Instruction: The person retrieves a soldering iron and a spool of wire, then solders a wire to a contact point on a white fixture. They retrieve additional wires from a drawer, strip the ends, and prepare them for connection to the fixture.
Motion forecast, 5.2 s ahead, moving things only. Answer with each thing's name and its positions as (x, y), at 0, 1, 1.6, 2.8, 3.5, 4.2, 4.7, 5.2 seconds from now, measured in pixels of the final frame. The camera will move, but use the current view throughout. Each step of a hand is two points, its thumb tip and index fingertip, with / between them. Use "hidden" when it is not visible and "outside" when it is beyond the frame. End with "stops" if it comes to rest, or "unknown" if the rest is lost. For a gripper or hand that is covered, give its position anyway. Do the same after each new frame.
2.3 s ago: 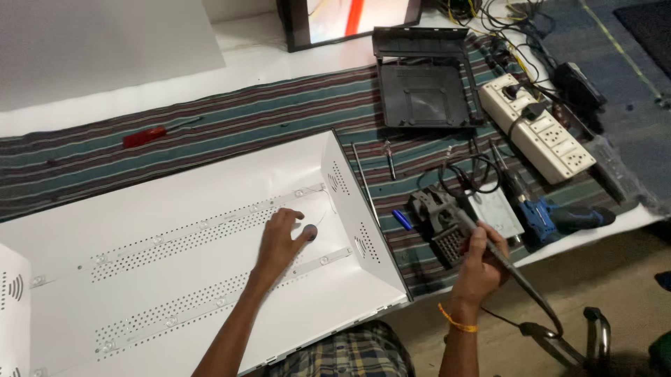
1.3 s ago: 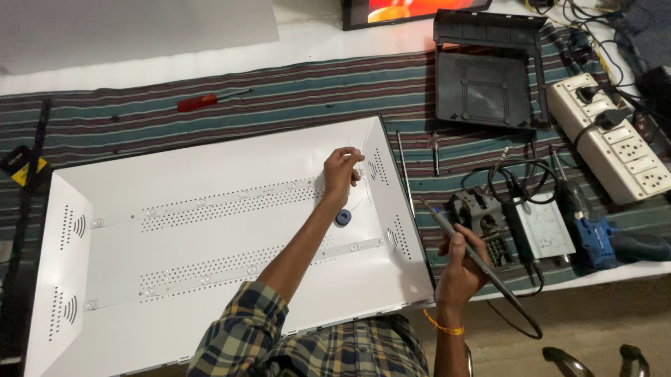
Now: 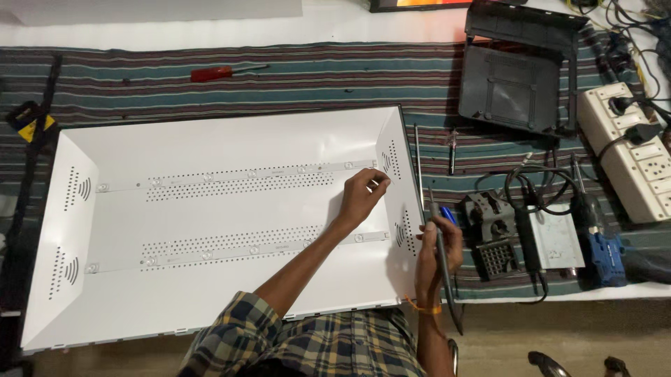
grey soldering iron: (439, 243) (414, 198) (416, 202) (407, 220) (406, 218) (413, 195) (403, 181) (402, 185)
thin white wire: (386, 178) (393, 190) (391, 184) (387, 180) (388, 181) (389, 185) (389, 180) (395, 174)
right hand: (431, 225)/(436, 218) (399, 192)/(407, 186) (398, 186)/(406, 180) (399, 211)/(407, 203) (398, 213)/(407, 205) (400, 193)/(402, 182) (389, 189)/(393, 180) (396, 178)/(399, 171)

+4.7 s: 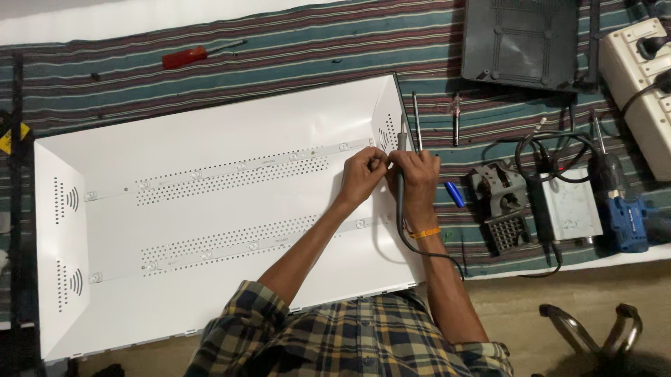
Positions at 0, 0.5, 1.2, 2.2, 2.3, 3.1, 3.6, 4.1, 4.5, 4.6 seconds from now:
grey soldering iron: (402, 159) (400, 162) (479, 164) (403, 191) (402, 191) (398, 186) (419, 174) (413, 165) (444, 172) (445, 175)
thin white wire: (387, 157) (393, 150) (373, 145) (374, 147) (374, 148) (378, 148) (381, 150) (385, 152) (368, 147) (370, 149)
left hand: (384, 163)/(384, 165) (393, 155)/(391, 157) (376, 145)/(373, 149) (375, 149)/(373, 154) (376, 148)/(375, 155) (379, 151)/(377, 158) (380, 152)/(378, 158) (380, 155)/(379, 158) (360, 143)/(360, 157) (369, 157)/(362, 159)
right hand: (387, 168)/(391, 159) (394, 156)/(397, 147) (475, 154)/(475, 149) (397, 188)/(407, 178) (396, 188)/(406, 176) (392, 186)/(401, 175) (408, 173)/(407, 164) (400, 157)/(406, 151) (434, 166)/(436, 163) (435, 168)/(438, 164)

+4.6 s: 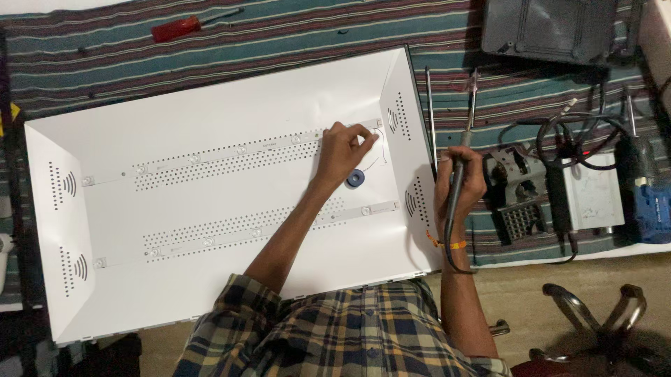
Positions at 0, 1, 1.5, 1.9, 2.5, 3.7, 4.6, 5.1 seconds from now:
grey soldering iron: (459, 165) (554, 198) (568, 203) (552, 200) (561, 227) hidden hidden hidden
left hand: (377, 141)/(369, 143) (379, 165)/(376, 147) (344, 166)/(338, 159) (346, 206)/(341, 198) (383, 306)/(383, 295) outside outside outside
right hand: (448, 155)/(451, 151) (540, 184)/(552, 182) (555, 192)/(561, 192) (533, 196)/(551, 192) (474, 328)/(479, 319) outside outside outside

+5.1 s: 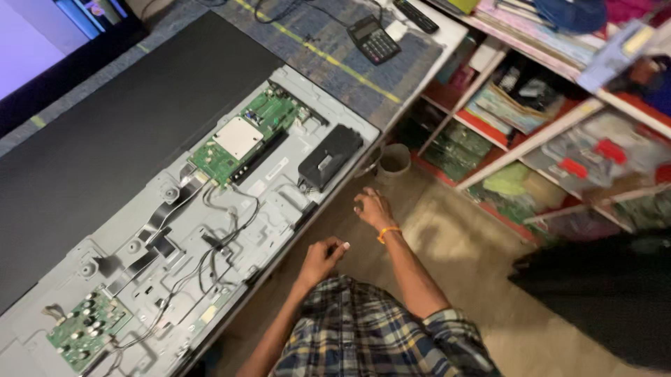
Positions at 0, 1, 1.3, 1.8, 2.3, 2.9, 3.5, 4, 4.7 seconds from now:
wooden drawer: (380, 157) (392, 163) (401, 171) (404, 176) (412, 185) stops
red and white cardboard box: hidden hidden (445, 156) (445, 156) (445, 156) (435, 175) (425, 177) (415, 180) (406, 182)
left hand: (346, 245)/(340, 251) (379, 247)/(368, 240) (400, 268)/(390, 259) (423, 270)/(402, 269) (442, 279)/(429, 292) (402, 230)/(396, 232) (407, 216)/(401, 215) (391, 219)/(387, 205) (374, 188)/(370, 193)
right hand: (355, 209)/(356, 200) (413, 215)/(406, 209) (406, 222)/(396, 209) (412, 236)/(400, 220) (407, 217)/(402, 208) (406, 177)/(395, 160) (409, 176)/(399, 162) (409, 177)/(399, 164) (404, 185)/(397, 168)

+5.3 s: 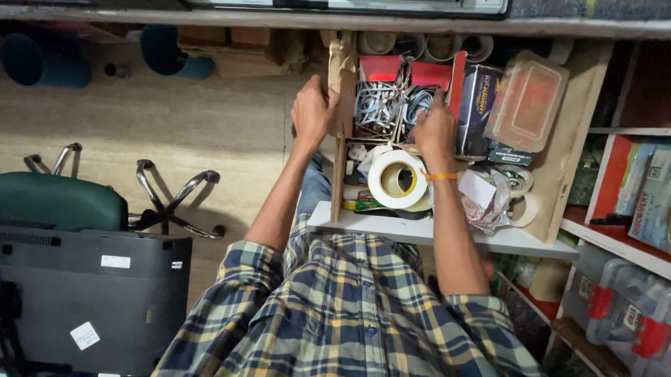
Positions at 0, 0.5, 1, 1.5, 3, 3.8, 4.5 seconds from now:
red and white cardboard box: (428, 102) (424, 105) (424, 105) (424, 105) (406, 85) (388, 50) (388, 50)
red and white cardboard box: (375, 101) (365, 96) (362, 94) (363, 92) (361, 84) (363, 79) (370, 82)
left hand: (339, 78)/(326, 81) (339, 78)/(329, 79) (336, 80)/(327, 81) (335, 75)/(327, 78) (333, 72)/(328, 76) (334, 71)/(329, 75) (364, 73)/(356, 74)
right hand: (419, 105)/(442, 73) (396, 47)/(402, 44) (400, 62)/(395, 56) (402, 55)/(405, 48) (374, 103)/(370, 92) (359, 106)/(359, 106) (393, 104)/(391, 100)

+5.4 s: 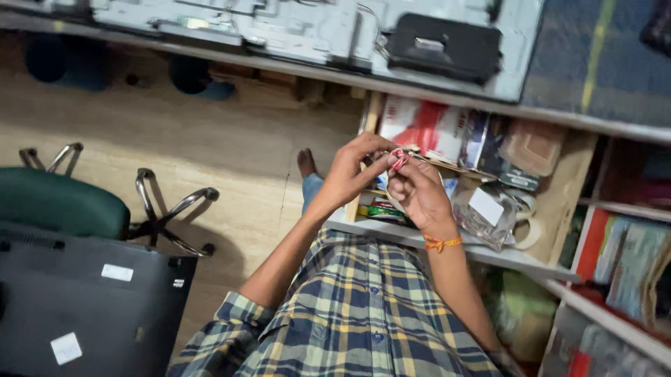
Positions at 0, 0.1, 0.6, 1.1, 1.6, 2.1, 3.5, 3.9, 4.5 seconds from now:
red and white wire bundle: (397, 159) (381, 145) (214, 67) (21, 38) outside outside outside outside outside
left hand: (391, 158)/(394, 146) (373, 147)/(370, 140) (196, 70)/(207, 66) (10, 46)/(20, 46) outside outside outside outside outside
right hand: (402, 163)/(394, 161) (391, 148)/(382, 149) (236, 56)/(233, 52) (31, 30)/(25, 33) outside outside outside outside outside

